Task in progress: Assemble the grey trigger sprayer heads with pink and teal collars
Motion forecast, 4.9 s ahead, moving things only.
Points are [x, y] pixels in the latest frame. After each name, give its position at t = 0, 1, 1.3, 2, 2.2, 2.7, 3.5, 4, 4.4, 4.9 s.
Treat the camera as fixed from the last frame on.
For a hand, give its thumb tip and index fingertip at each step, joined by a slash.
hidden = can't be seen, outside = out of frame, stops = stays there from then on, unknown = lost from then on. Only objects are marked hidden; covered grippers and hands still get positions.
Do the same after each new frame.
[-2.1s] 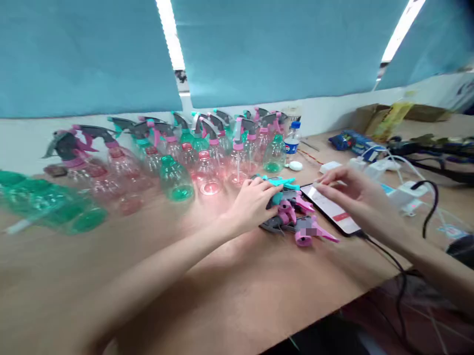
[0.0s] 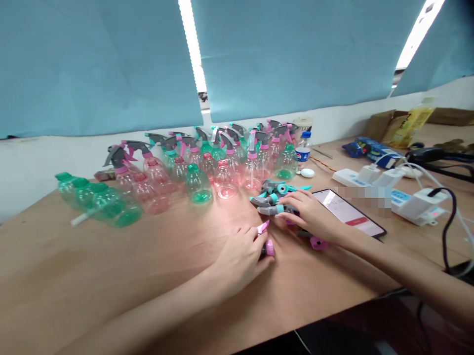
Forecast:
grey sprayer head with pink collar: [265, 245] [224, 236] [220, 243] [230, 239] [225, 238] [226, 240] [229, 240] [232, 242] [233, 245] [220, 232]
small white gasket: hidden [223, 238] [219, 245] [232, 239] [227, 237] [231, 240] [232, 241] [234, 246] [236, 249] [244, 230]
left hand: [270, 260]/[270, 238] [235, 244]/[228, 229] [235, 246]/[229, 237] [234, 247]/[234, 238] [232, 243]/[229, 236] [231, 246]/[231, 237] [231, 245]/[233, 237] [233, 246]/[238, 241] [232, 247]/[239, 247] [225, 237]/[225, 232]
right hand: [280, 215]/[277, 207] [244, 225]/[245, 227] [232, 237]/[232, 235] [246, 234]/[251, 237] [236, 236]/[234, 235] [233, 249]/[230, 235] [235, 249]/[230, 239] [238, 244]/[235, 246] [238, 248]/[236, 253] [246, 226]/[247, 234]

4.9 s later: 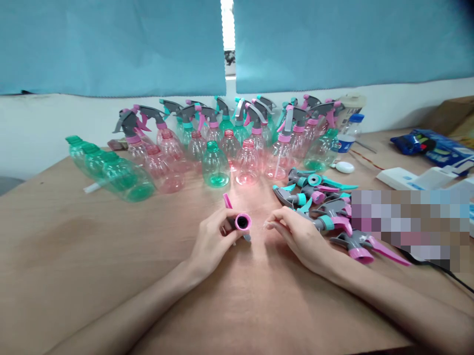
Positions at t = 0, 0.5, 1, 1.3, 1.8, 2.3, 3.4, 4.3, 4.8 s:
grey sprayer head with pink collar: [239, 222] [239, 221] [244, 227] [248, 232] [252, 238] [252, 239] [252, 238] [251, 237] [248, 235]
small white gasket: [268, 225] [265, 221] [263, 227] [265, 234] [258, 243] [258, 242] [257, 240] [255, 238] [253, 236]
left hand: [244, 229]/[244, 223] [245, 228]/[243, 223] [248, 235]/[249, 226] [251, 239]/[252, 231] [255, 247]/[259, 239] [255, 245]/[259, 236] [256, 247]/[260, 234] [256, 244]/[257, 235] [252, 241]/[256, 231]
right hand: [272, 221]/[271, 230] [266, 229]/[271, 233] [270, 226]/[259, 226] [264, 237]/[272, 248] [259, 249]/[274, 256] [259, 248]/[278, 251] [267, 227]/[273, 225] [267, 238]/[266, 240] [261, 236]/[267, 241]

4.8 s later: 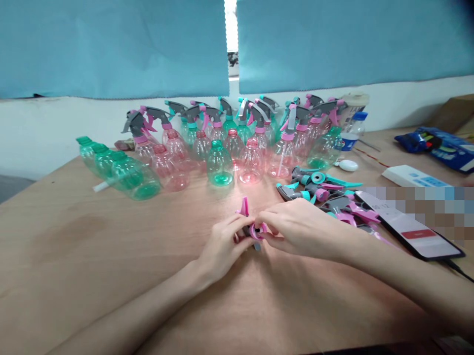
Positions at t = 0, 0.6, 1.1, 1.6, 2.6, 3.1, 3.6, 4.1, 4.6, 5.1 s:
grey sprayer head with pink collar: [253, 231] [252, 230] [252, 228] [249, 227] [187, 225] [189, 217] stops
left hand: [257, 237]/[261, 227] [257, 238]/[261, 228] [258, 241]/[263, 223] [259, 237]/[259, 219] [199, 229]/[207, 207] [286, 214]/[286, 211] [330, 211]/[321, 206] [311, 189]/[308, 184] [314, 190]/[327, 193] [305, 200]/[309, 183]
right hand: [265, 231]/[272, 236] [261, 233]/[261, 233] [264, 229]/[264, 233] [262, 226]/[259, 230] [282, 222]/[276, 213] [362, 203]/[348, 197] [363, 218]/[352, 219] [354, 218]/[344, 209] [363, 214]/[352, 206] [305, 178]/[303, 162]

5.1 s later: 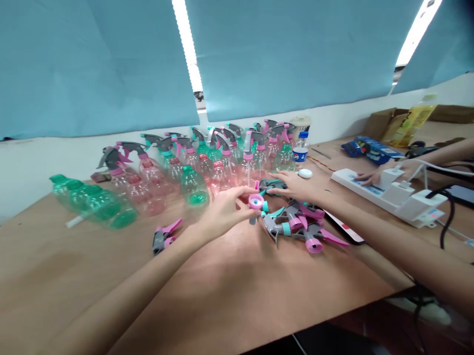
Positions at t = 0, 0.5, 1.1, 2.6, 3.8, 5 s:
grey sprayer head with pink collar: [255, 202] [225, 248] [217, 238] [220, 240] [224, 240] [225, 241]
small white gasket: [256, 202] [225, 247] [218, 238] [225, 239] [228, 240] hidden
left hand: [258, 211]/[261, 197] [228, 262]/[230, 244] [221, 245]/[221, 232] [227, 247]/[228, 235] [227, 249]/[231, 234] [232, 250]/[235, 249]
right hand: [268, 191]/[267, 177] [261, 209]/[260, 205] [250, 255]/[256, 258] [227, 246]/[224, 236] [233, 248]/[227, 238] [227, 249]/[229, 247]

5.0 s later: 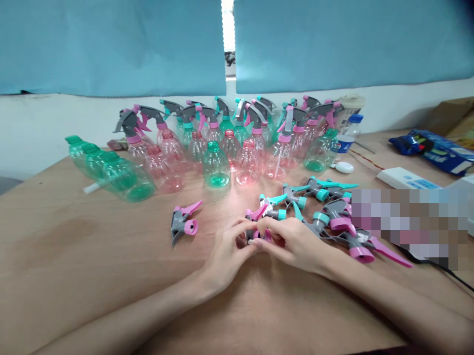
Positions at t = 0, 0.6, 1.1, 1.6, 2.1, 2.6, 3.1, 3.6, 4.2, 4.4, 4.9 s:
small white gasket: hidden [261, 233] [276, 216] [269, 227] [259, 230] stops
left hand: [262, 243]/[265, 242] [260, 237]/[261, 229] [259, 238]/[259, 226] [262, 239]/[261, 226] [260, 240]/[261, 225] [261, 242]/[264, 227] [260, 243]/[264, 227] [257, 240]/[263, 222] [256, 242]/[264, 226] stops
right hand: [257, 242]/[257, 238] [257, 239]/[265, 240] [273, 216]/[271, 231] [267, 228]/[268, 237] [263, 232]/[254, 229] [262, 232]/[251, 229] [273, 231]/[267, 222] [269, 238]/[261, 230] [268, 240]/[260, 232] [267, 240]/[259, 231] [263, 237]/[261, 233]

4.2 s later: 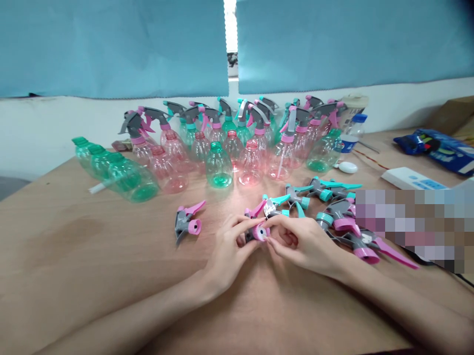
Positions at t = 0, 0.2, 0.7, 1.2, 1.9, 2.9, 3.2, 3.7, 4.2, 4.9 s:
grey sprayer head with pink collar: [257, 232] [256, 232] [255, 232] [259, 231] [262, 230] [184, 274] [192, 258] [191, 242] stops
grey sprayer head with teal collar: [275, 206] [275, 206] [275, 206] [275, 206] [275, 206] [275, 206] [275, 206] [275, 206] [278, 208] [254, 230]
small white gasket: [261, 233] [262, 233] [262, 233] [263, 232] [264, 231] [187, 281] [200, 262] hidden hidden hidden
left hand: [260, 241]/[267, 225] [260, 241]/[268, 226] [262, 240]/[271, 226] [263, 240]/[271, 224] [264, 242]/[271, 223] [182, 285]/[195, 276] [198, 268]/[206, 253] [252, 241]/[251, 226] [278, 220]/[279, 215] [260, 238]/[260, 231]
right hand: [271, 240]/[263, 232] [271, 240]/[263, 231] [266, 237]/[264, 233] [270, 234]/[263, 232] [272, 239]/[265, 234] [274, 246]/[272, 245] [271, 236]/[271, 236] [299, 191]/[296, 201] [295, 200]/[290, 205] [264, 248]/[260, 231]

